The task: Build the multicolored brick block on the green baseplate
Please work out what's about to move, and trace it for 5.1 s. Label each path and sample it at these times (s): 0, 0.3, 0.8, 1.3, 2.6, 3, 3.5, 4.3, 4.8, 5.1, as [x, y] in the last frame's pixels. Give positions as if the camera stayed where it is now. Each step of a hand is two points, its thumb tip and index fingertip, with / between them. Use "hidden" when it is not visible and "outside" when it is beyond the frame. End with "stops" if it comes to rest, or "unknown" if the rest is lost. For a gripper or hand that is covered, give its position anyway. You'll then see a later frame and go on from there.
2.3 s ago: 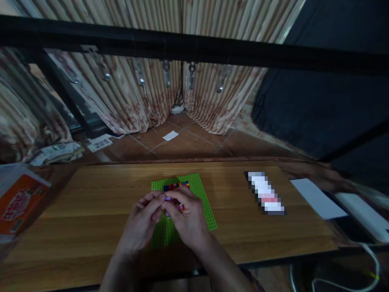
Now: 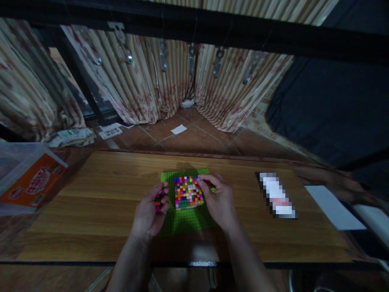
left hand: [165, 188]/[166, 185] [166, 188]/[167, 185] [167, 188]/[168, 185] [167, 187]/[168, 186] [165, 187]/[167, 186] [165, 187]/[167, 185] [154, 181]/[164, 181] [155, 179]/[169, 179] [163, 184]/[168, 183] [174, 190]/[174, 194]
right hand: [202, 181]/[196, 179] [202, 181]/[196, 178] [203, 180]/[199, 179] [199, 183]/[193, 182] [194, 178]/[193, 174] [194, 178]/[192, 176] [199, 180]/[197, 175] [173, 199]/[167, 193] [178, 195]/[173, 194] [181, 193]/[174, 186]

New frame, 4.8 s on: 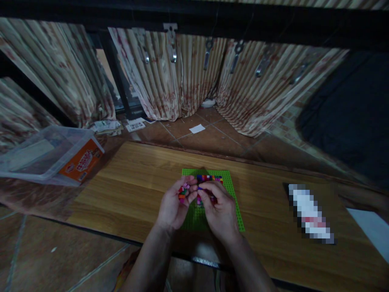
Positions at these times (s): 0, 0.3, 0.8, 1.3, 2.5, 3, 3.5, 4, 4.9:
small dark purple brick: [200, 189] [200, 187] [200, 187] [200, 187] [199, 189] [205, 185] [217, 179] hidden hidden
left hand: [187, 178]/[191, 179] [199, 186]/[197, 189] [201, 187]/[199, 196] [201, 187]/[198, 192] [203, 187]/[198, 193] [203, 186]/[198, 193] [198, 184]/[196, 189] [176, 176]/[188, 178] [175, 176]/[187, 177]
right hand: [202, 191]/[197, 189] [205, 189]/[198, 182] [203, 189]/[196, 184] [204, 190]/[197, 185] [204, 190]/[198, 189] [211, 187]/[205, 185] [223, 183]/[219, 181] [217, 182]/[214, 181] [213, 181]/[214, 175]

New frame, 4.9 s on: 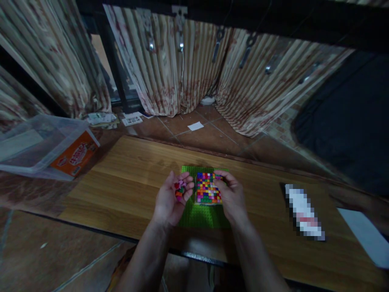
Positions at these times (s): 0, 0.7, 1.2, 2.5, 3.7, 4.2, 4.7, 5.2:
small pink brick: hidden hidden hidden [199, 184] [216, 175] [221, 176] [214, 177] [212, 177]
left hand: [175, 174]/[187, 175] [194, 185]/[194, 177] [190, 176]/[192, 178] [200, 178]/[199, 193] [189, 182]/[192, 179] [195, 180]/[192, 179] stops
right hand: [214, 179]/[215, 174] [215, 182]/[211, 176] [233, 177]/[230, 174] [203, 189]/[199, 183] [221, 180]/[216, 175] [226, 179]/[220, 177] [218, 181]/[214, 179] [215, 181]/[211, 179]

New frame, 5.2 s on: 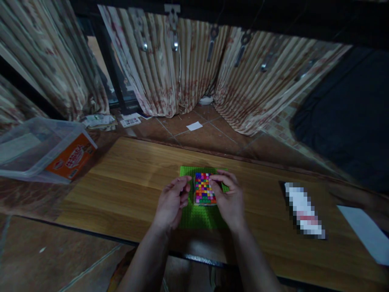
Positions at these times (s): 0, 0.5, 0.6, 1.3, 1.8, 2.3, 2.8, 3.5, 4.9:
small pale brick: hidden hidden hidden hidden hidden [200, 185] [209, 179] [214, 179] [224, 179]
left hand: [190, 181]/[191, 180] [190, 180]/[191, 180] [189, 180]/[191, 179] [190, 182]/[193, 178] [202, 185]/[204, 181] [201, 182]/[202, 187] [181, 175]/[192, 180] [182, 180]/[190, 175] [190, 182]/[188, 179]
right hand: [213, 181]/[210, 179] [209, 180]/[214, 171] [209, 179]/[213, 171] [219, 183]/[216, 177] [202, 191]/[196, 184] [207, 188]/[197, 182] [212, 184]/[206, 181] [216, 183]/[213, 179] [228, 180]/[223, 179]

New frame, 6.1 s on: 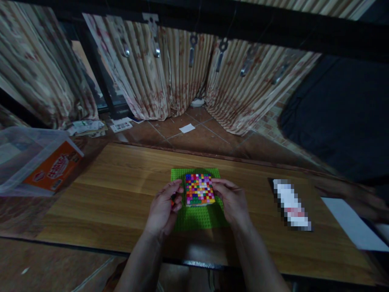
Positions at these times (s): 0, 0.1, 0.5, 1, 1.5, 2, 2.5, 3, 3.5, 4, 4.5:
small red brick: hidden hidden hidden [185, 192] [188, 190] [192, 189] [218, 176] [207, 181] [207, 179] hidden hidden
left hand: [181, 185]/[181, 183] [182, 186]/[181, 183] [185, 183]/[187, 186] [183, 181]/[186, 203] [190, 185]/[189, 206] [191, 187]/[190, 199] [189, 185]/[189, 193] stops
right hand: [213, 184]/[213, 181] [212, 183]/[213, 181] [215, 180]/[215, 178] [191, 194]/[186, 185] [191, 193]/[184, 190] [195, 190]/[189, 186] [223, 178]/[218, 176] [211, 183]/[206, 181] [210, 182]/[207, 179] [211, 180]/[214, 171] [208, 182]/[209, 172]

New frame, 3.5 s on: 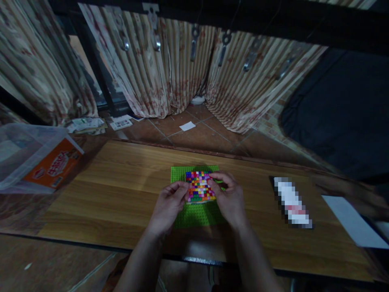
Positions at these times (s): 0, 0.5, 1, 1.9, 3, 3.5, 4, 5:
handful of small multicolored bricks: hidden hidden hidden hidden [176, 186] [173, 195] stops
small pink brick: hidden hidden hidden hidden hidden [192, 182] [215, 175] [217, 173]
left hand: [192, 184]/[189, 194] [191, 184]/[189, 193] [191, 185]/[190, 193] [192, 183]/[191, 191] [169, 174]/[180, 175] [178, 181]/[181, 181] [167, 177]/[178, 177] [176, 180]/[182, 180]
right hand: [211, 180]/[208, 177] [212, 178]/[215, 169] [209, 179]/[210, 170] [208, 179]/[208, 171] [177, 199]/[168, 195] [197, 187]/[189, 184] [218, 178]/[214, 176] [220, 175]/[217, 171]

